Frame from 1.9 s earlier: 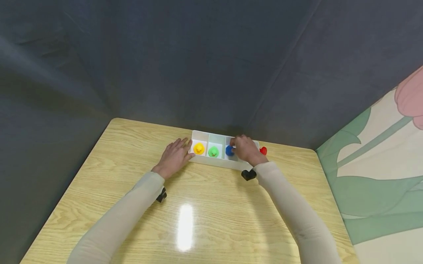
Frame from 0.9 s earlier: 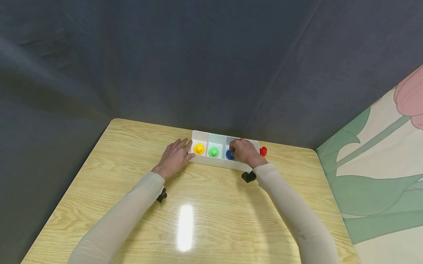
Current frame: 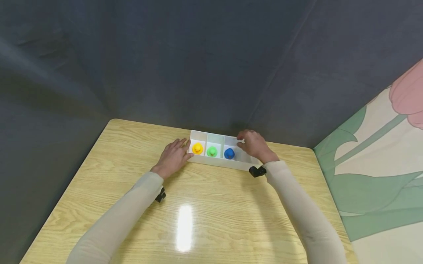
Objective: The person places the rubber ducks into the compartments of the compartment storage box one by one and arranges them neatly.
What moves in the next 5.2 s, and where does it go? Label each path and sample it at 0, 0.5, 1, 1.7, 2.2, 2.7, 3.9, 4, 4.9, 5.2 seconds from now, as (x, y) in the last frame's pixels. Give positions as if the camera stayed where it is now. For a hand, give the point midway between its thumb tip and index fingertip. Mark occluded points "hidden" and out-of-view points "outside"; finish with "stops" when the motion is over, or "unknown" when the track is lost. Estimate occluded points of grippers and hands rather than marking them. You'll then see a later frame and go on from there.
right hand: (242, 142) (250, 141) (256, 141) (263, 143) (265, 147) (264, 150) (263, 151) (263, 152) (268, 153) (271, 152)

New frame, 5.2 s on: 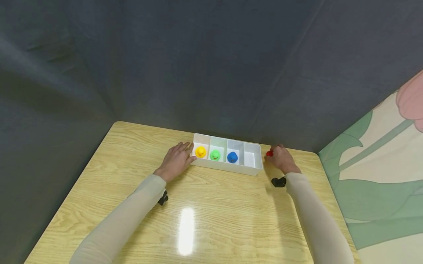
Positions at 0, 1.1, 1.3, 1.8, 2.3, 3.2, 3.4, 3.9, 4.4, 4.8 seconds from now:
red rubber duck: (270, 154) (269, 142) (268, 141) (265, 142) (264, 142) (256, 147) (254, 148) (251, 151) (250, 152) (249, 161)
right hand: (274, 155) (274, 143) (271, 143) (268, 143) (267, 143) (260, 147) (259, 148) (255, 152) (254, 152) (258, 151)

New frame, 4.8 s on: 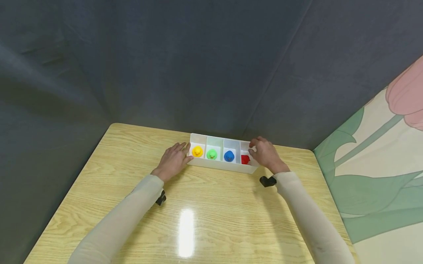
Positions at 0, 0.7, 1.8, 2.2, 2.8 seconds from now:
right hand: (254, 149) (251, 157) stops

